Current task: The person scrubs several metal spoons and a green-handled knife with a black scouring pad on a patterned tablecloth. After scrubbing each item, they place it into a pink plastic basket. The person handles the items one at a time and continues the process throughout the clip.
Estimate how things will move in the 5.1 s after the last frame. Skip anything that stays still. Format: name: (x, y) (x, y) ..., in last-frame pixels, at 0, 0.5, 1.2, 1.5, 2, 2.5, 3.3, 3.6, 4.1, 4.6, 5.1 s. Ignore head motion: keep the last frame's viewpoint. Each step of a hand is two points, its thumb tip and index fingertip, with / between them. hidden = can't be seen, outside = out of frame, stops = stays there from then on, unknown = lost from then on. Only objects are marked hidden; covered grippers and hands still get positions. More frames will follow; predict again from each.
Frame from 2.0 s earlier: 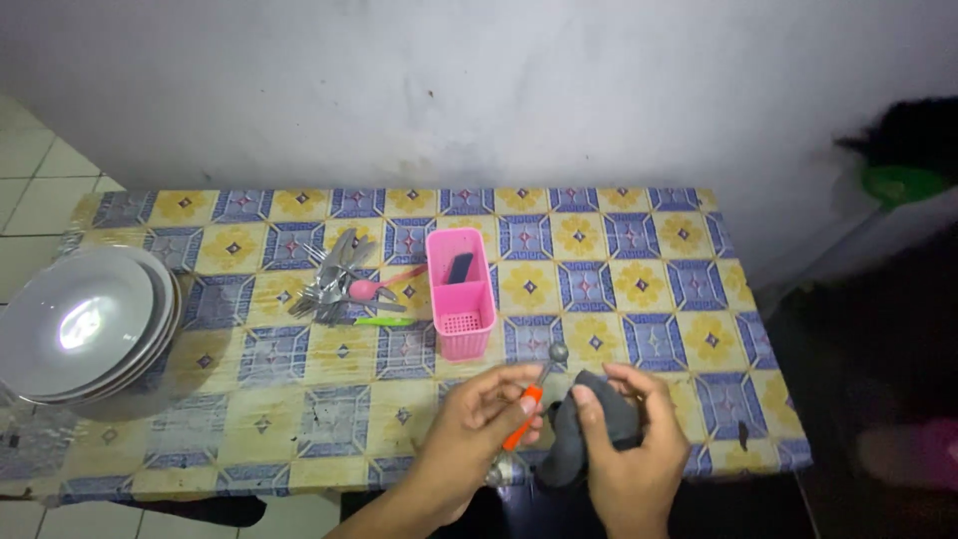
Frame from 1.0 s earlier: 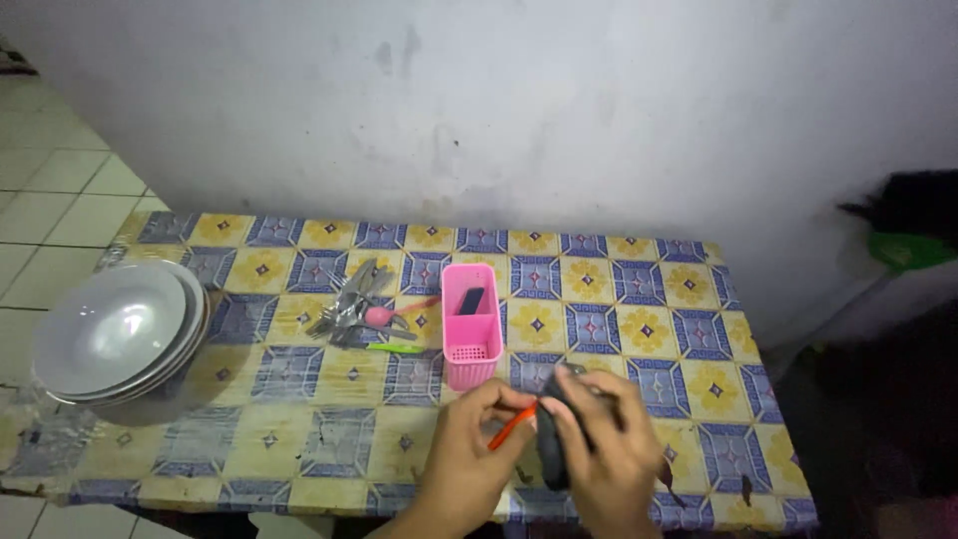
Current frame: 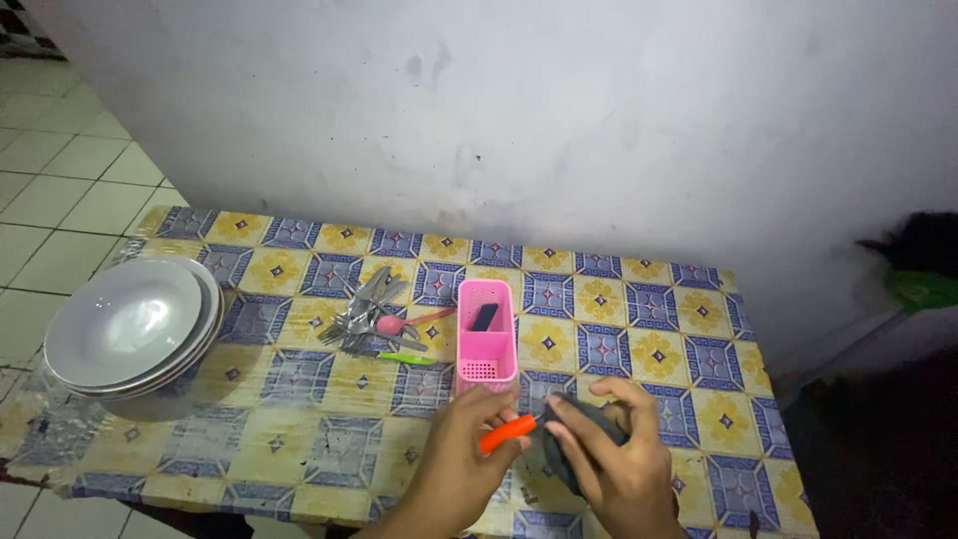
orange-handled metal melon baller: (507, 433) (504, 417) (516, 433) (509, 438) (496, 441) (473, 441) (428, 434) (415, 424) (409, 433) (417, 433) (426, 435)
black scouring cloth: (573, 442) (556, 447) (553, 453) (554, 466) (533, 464) (519, 470) (459, 450) (446, 446) (439, 463) (439, 463) (465, 462)
left hand: (518, 447)/(519, 403) (517, 430)/(524, 400) (523, 451)/(536, 411) (519, 452)/(515, 406) (501, 453)/(516, 425) (470, 454)/(491, 449) (417, 450)/(443, 427) (409, 438)/(431, 419) (406, 454)/(427, 430) (416, 454)/(439, 434) (421, 453)/(437, 443)
right hand: (560, 429)/(557, 401) (544, 431)/(542, 394) (554, 424)/(558, 391) (545, 435)/(540, 403) (527, 441)/(529, 407) (523, 433)/(523, 397) (461, 431)/(462, 405) (446, 420)/(449, 393) (444, 425)/(444, 401) (441, 437)/(442, 408) (470, 430)/(473, 396)

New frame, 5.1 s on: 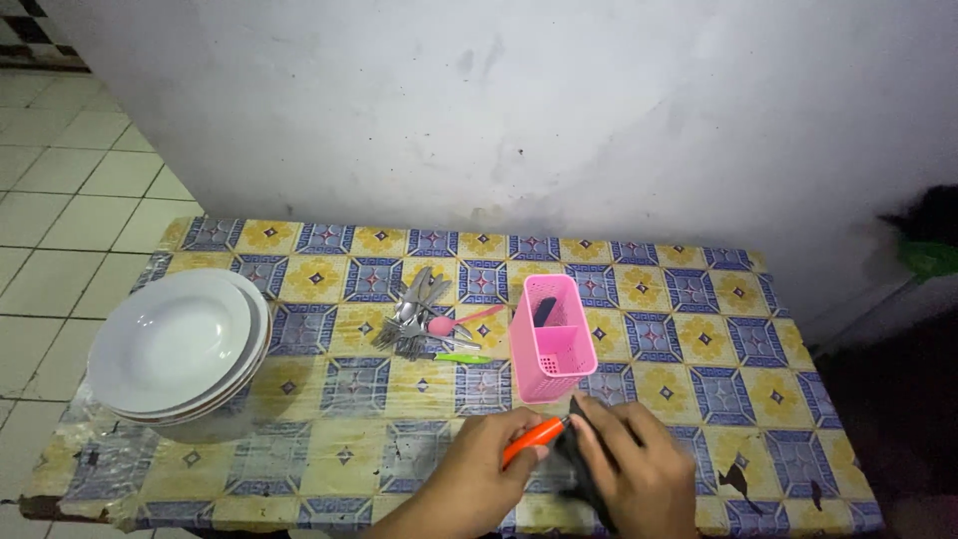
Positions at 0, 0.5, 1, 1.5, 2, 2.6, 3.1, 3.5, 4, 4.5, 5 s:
orange-handled metal melon baller: (533, 439) (519, 428) (530, 420) (536, 403) (544, 408) (556, 409) (564, 410) (566, 407) (558, 411) (543, 409) (536, 383)
black scouring cloth: (584, 461) (558, 468) (561, 462) (599, 444) (555, 453) (601, 431) (605, 440) (600, 450) (571, 458) (542, 462) (570, 449)
left hand: (532, 457)/(544, 445) (512, 445)/(529, 417) (526, 440)/(540, 407) (517, 430)/(534, 389) (532, 428)/(554, 407) (529, 437)/(548, 410) (535, 430)/(557, 418) (530, 422)/(541, 436) (529, 417)/(544, 441) (514, 414)/(500, 445) (502, 389)/(524, 412)
right hand: (581, 428)/(582, 395) (553, 439)/(555, 409) (563, 433)/(569, 399) (598, 418)/(621, 393) (553, 421)/(554, 397) (598, 404)/(606, 388) (600, 407)/(606, 375) (608, 403)/(613, 369) (590, 416)/(592, 382) (561, 420)/(558, 386) (626, 399)/(642, 372)

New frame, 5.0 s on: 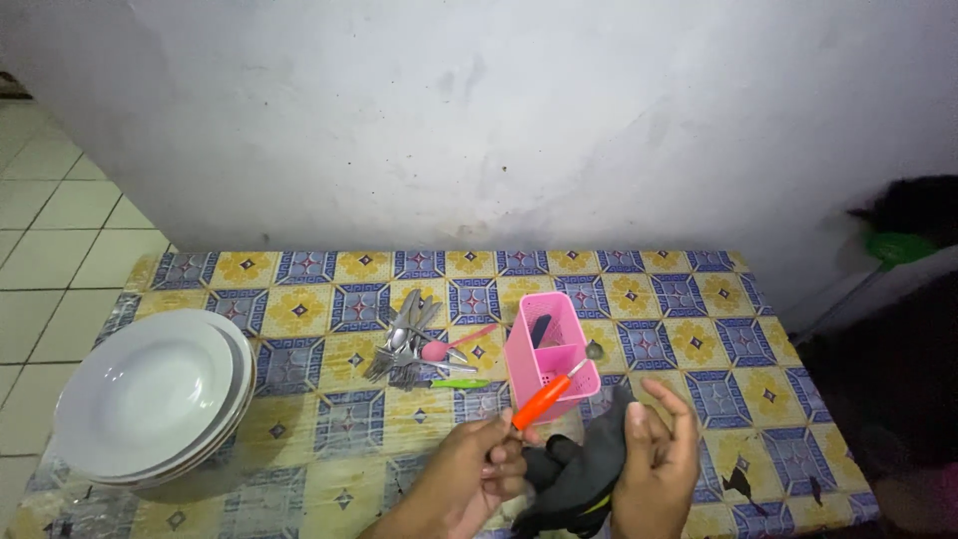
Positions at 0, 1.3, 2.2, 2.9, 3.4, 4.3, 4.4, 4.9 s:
orange-handled metal melon baller: (540, 403) (560, 397) (561, 393) (565, 396) (561, 405) (547, 405) (550, 404) (559, 398)
black scouring cloth: (581, 470) (588, 433) (558, 444) (597, 438) (592, 430) (557, 460) (570, 451) (545, 464)
left hand: (506, 412)/(530, 434) (521, 427)/(530, 423) (517, 426)/(528, 414) (519, 428)/(530, 417) (526, 420)/(525, 438) (519, 433)/(526, 435) (518, 438)/(524, 436) (516, 435)/(525, 420)
right hand: (633, 415)/(647, 386) (596, 379)/(598, 364) (555, 413)/(555, 391) (620, 387)/(648, 358) (597, 388)/(615, 369) (555, 418)/(550, 402) (578, 390)/(578, 369) (541, 427)/(536, 408)

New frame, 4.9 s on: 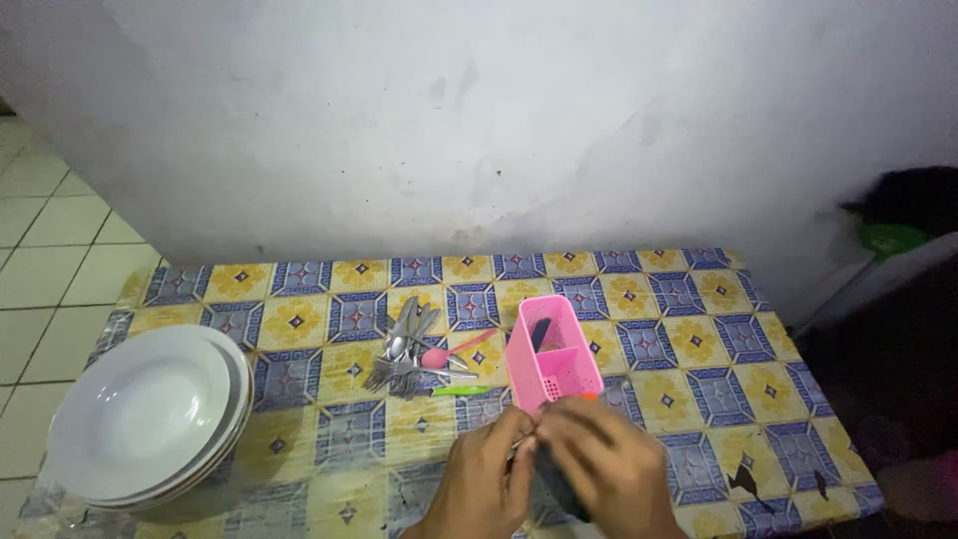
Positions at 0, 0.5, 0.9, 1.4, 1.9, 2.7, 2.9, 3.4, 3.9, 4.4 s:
orange-handled metal melon baller: (569, 410) (557, 430) (580, 423) (569, 432) (561, 411) (560, 429) (559, 428) (542, 394) (537, 399) (548, 425)
black scouring cloth: (558, 479) (578, 470) (559, 472) (606, 478) (621, 463) (596, 471) (604, 468) (588, 455) (622, 452) (618, 470)
left hand: (527, 450)/(536, 435) (531, 458)/(534, 452) (527, 474)/(538, 444) (527, 449)/(528, 450) (524, 444)/(527, 447) (513, 443)/(528, 432) (515, 423)/(531, 414) (549, 377)/(560, 375) (545, 415)/(561, 389) (554, 446)/(570, 430)
right hand: (553, 441)/(546, 421) (575, 421)/(586, 399) (550, 447)/(555, 426) (591, 448)/(595, 416) (613, 432)/(649, 419) (586, 418)/(592, 418) (570, 467)/(582, 430) (561, 448)/(571, 421) (677, 394)/(646, 428) (650, 434)/(653, 402)

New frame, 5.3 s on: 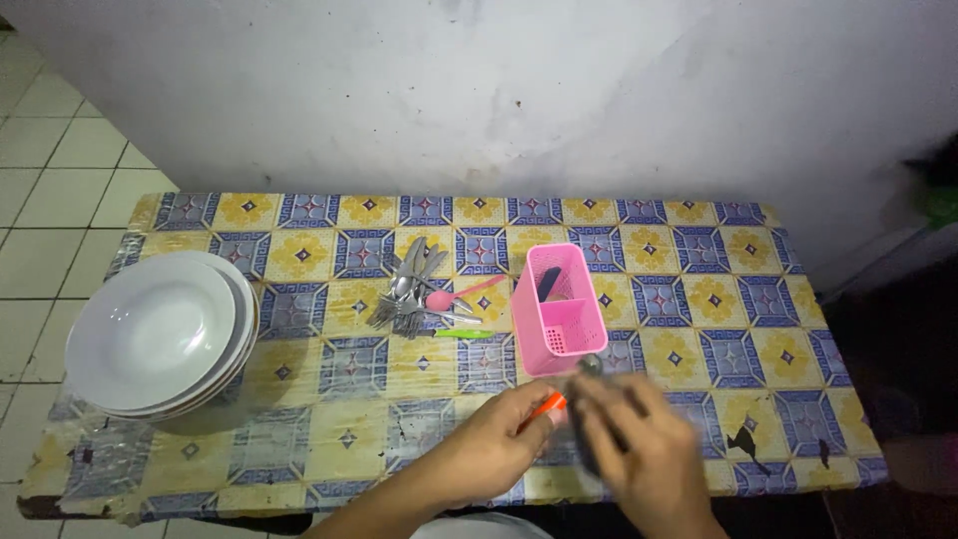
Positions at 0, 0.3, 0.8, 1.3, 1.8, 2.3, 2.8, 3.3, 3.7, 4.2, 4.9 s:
orange-handled metal melon baller: (543, 410) (541, 419) (541, 408) (523, 412) (519, 422) (509, 421) (526, 428) (531, 432) (515, 436) (507, 430) (514, 396)
black scouring cloth: (584, 431) (584, 430) (586, 433) (567, 434) (570, 438) (576, 435) (575, 444) (577, 440) (548, 458) (542, 433) (534, 419)
left hand: (552, 423)/(570, 420) (550, 429)/(559, 433) (547, 422)/(555, 432) (526, 423)/(539, 424) (526, 436)/(532, 439) (517, 435)/(527, 432) (540, 446)/(549, 440) (536, 442)/(544, 444) (531, 450)/(537, 449) (515, 450)/(521, 447) (509, 387)/(523, 407)
right hand: (590, 413)/(581, 371) (583, 420)/(574, 380) (582, 418)/(566, 381) (564, 425)/(544, 384) (572, 422)/(553, 389) (574, 430)/(583, 382) (577, 420)/(566, 388) (585, 427)/(570, 399) (557, 440)/(545, 414) (551, 419)/(539, 387) (542, 395)/(528, 361)

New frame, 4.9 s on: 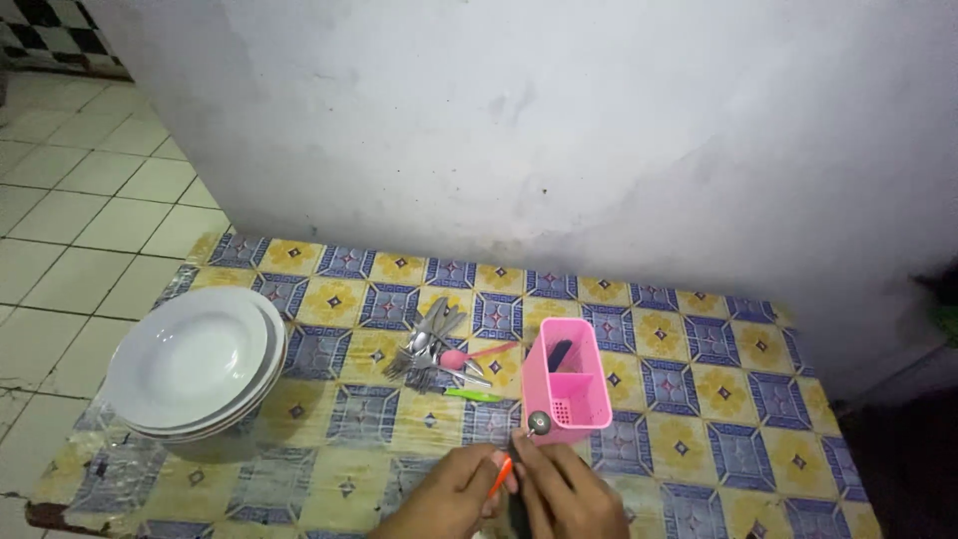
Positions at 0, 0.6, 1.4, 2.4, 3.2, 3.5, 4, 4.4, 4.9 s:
orange-handled metal melon baller: (501, 476) (527, 470) (532, 476) (524, 475) (531, 464) (551, 478) (542, 474) (552, 488) (554, 498)
black scouring cloth: (518, 503) (548, 483) (578, 479) (559, 483) (552, 494) (608, 466) (635, 472) (600, 494) (615, 474)
left hand: (498, 466)/(509, 489) (522, 472)/(524, 488) (540, 484)/(547, 480) (522, 486)/(522, 493) (527, 470)/(530, 486) (550, 467)/(557, 491) (543, 484)/(555, 469) (539, 491)/(548, 507) (547, 487)/(561, 516)
right hand: (529, 479)/(517, 440) (563, 461)/(549, 429) (582, 466)/(569, 438) (558, 474)/(549, 444) (555, 472)/(542, 450) (611, 446)/(601, 414) (644, 451)/(638, 415) (595, 462)/(586, 438) (618, 444)/(604, 436)

